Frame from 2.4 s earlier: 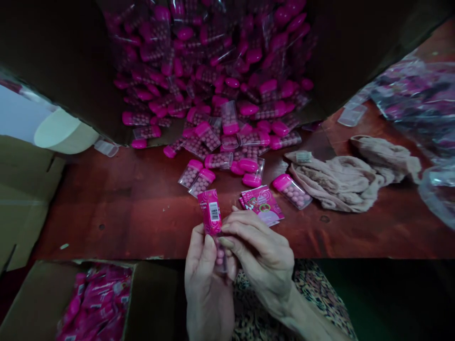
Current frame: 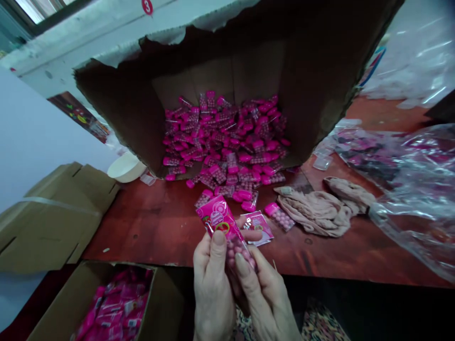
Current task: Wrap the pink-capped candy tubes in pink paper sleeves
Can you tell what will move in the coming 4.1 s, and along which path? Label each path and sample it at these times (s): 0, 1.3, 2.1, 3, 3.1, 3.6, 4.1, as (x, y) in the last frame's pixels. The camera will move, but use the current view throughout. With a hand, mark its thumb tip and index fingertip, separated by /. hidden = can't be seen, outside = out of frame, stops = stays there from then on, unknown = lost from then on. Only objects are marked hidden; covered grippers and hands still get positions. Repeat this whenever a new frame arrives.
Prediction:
pink-capped candy tube: (237, 249) (235, 280) (237, 274) (218, 268) (222, 265) (209, 261) (220, 254)
pink printed sleeve: (218, 221) (214, 247) (217, 243) (197, 252) (201, 250) (194, 249) (208, 240)
left hand: (223, 228)/(238, 228) (218, 259)/(239, 260) (212, 254)/(232, 239) (191, 254)/(193, 246) (198, 256)/(198, 244) (196, 253)/(190, 238) unknown
right hand: (237, 256)/(227, 261) (229, 297)/(226, 279) (233, 279)/(222, 278) (220, 274)/(217, 282) (222, 270)/(221, 284) (214, 273)/(203, 248) (226, 265)/(218, 236)

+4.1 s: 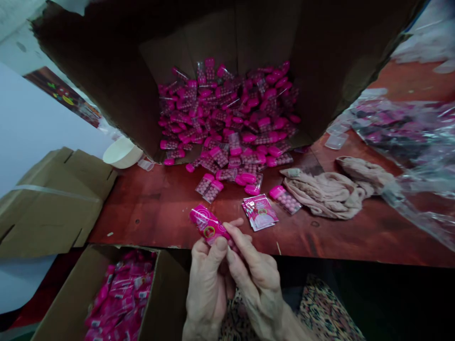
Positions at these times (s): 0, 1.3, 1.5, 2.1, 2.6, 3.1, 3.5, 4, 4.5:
pink-capped candy tube: (222, 240) (224, 244) (226, 237) (234, 216) (246, 212) (252, 213) (268, 209) (259, 214) (250, 207)
pink printed sleeve: (208, 225) (210, 230) (210, 224) (217, 199) (226, 183) (220, 195) (227, 193) (239, 190) (254, 186)
right hand: (228, 251)/(219, 222) (221, 251)/(218, 224) (221, 244)/(217, 227) (231, 218)/(226, 218) (243, 211)/(240, 216) (250, 213)/(246, 218) (266, 209)/(262, 215) (257, 212)/(251, 216) (245, 208)/(240, 213)

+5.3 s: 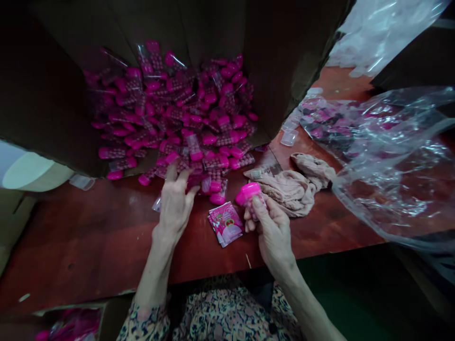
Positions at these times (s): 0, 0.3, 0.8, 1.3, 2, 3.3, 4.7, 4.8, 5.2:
pink-capped candy tube: (255, 202) (256, 201) (264, 201) (265, 207) (266, 210) (252, 222) (257, 218) (258, 219) (253, 223)
pink printed sleeve: (227, 224) (227, 224) (227, 224) (232, 224) (226, 226) (220, 217) (219, 221) stops
left hand: (195, 184)/(201, 174) (180, 217)/(184, 197) (229, 201)/(221, 200) (231, 220)/(221, 210) (212, 203)/(218, 199) (227, 216)/(221, 213) (212, 222)/(203, 216) (214, 224)/(205, 221) (209, 226)/(202, 221)
right hand: (253, 198)/(249, 203) (257, 197)/(252, 203) (263, 200)/(260, 207) (261, 206)/(256, 204) (254, 213)/(257, 210) (229, 227)/(234, 213) (233, 222)/(236, 214) (234, 222)/(237, 213) (230, 225)/(232, 215)

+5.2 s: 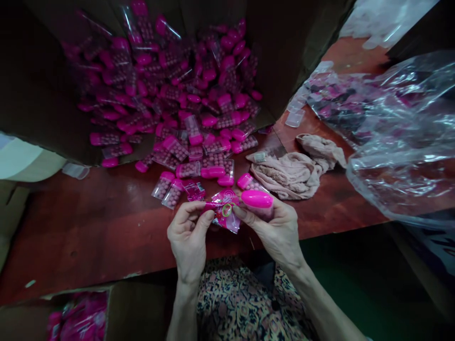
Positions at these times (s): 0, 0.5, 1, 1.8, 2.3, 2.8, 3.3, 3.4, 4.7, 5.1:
pink-capped candy tube: (258, 206) (255, 205) (247, 216) (249, 226) (254, 225) (249, 231) (251, 215) (250, 215) (238, 230) (225, 228)
pink printed sleeve: (223, 205) (218, 214) (211, 210) (222, 217) (222, 218) (219, 218) (220, 202) (220, 200) (223, 199) (213, 197)
left hand: (212, 210)/(204, 205) (218, 208)/(224, 205) (205, 202)/(215, 192) (219, 210)/(228, 199) (228, 219)/(234, 213) (230, 219)/(231, 215) (231, 213)/(229, 206) (237, 210)/(236, 208) (232, 217)/(247, 222) (225, 211)/(238, 208)
right hand: (234, 208)/(235, 198) (231, 211)/(234, 200) (248, 206)/(243, 226) (244, 225)/(249, 243) (243, 228)/(228, 213) (237, 237)/(223, 217) (242, 219)/(236, 204) (239, 219)/(239, 207) (248, 213)/(234, 239) (227, 220)/(216, 231)

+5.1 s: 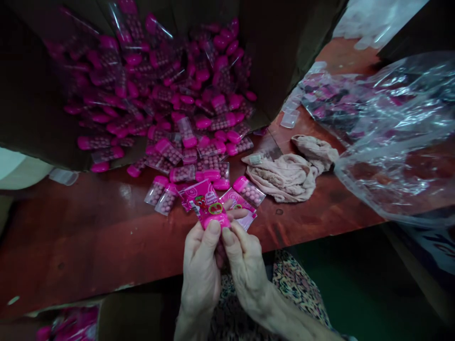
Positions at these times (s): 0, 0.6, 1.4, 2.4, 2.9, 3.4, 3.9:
pink-capped candy tube: (220, 237) (213, 234) (210, 268) (190, 231) (182, 246) (182, 251) (183, 240)
pink printed sleeve: (208, 204) (194, 196) (179, 217) (168, 199) (177, 203) (177, 209) (178, 203)
right hand: (222, 228)/(211, 239) (223, 234)/(211, 253) (224, 263)/(213, 287) (196, 251)/(187, 239) (176, 219)/(182, 234) (170, 234)/(174, 226) (179, 240)/(187, 211)

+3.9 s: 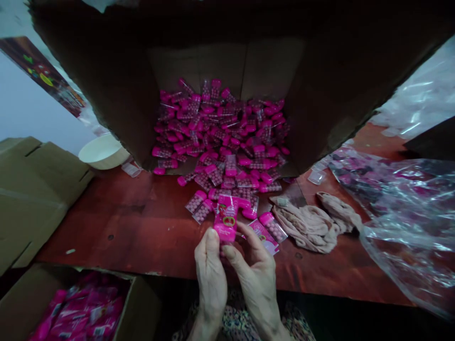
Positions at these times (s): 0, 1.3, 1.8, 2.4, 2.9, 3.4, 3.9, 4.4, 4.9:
pink-capped candy tube: (225, 244) (223, 247) (214, 244) hidden hidden hidden hidden hidden hidden
pink printed sleeve: (222, 214) (222, 214) (222, 214) (222, 214) (222, 214) (221, 212) (237, 244) (236, 255) (234, 260)
pink printed sleeve: (227, 215) (211, 221) (202, 231) hidden hidden hidden hidden hidden hidden
left hand: (213, 229)/(226, 239) (214, 229)/(227, 227) (208, 234)/(214, 231) (138, 268)/(139, 256) (218, 237)/(216, 231) (216, 219)/(221, 216) (229, 246)/(230, 241) (229, 245)/(232, 236) (215, 249)/(229, 244)
right hand: (225, 243)/(230, 224) (225, 248)/(218, 262) (213, 252)/(210, 260) (270, 240)/(265, 235) (273, 217)/(270, 214) (269, 218)/(270, 210) (234, 240)/(235, 249) (241, 244)/(240, 266) (244, 245)/(251, 277)

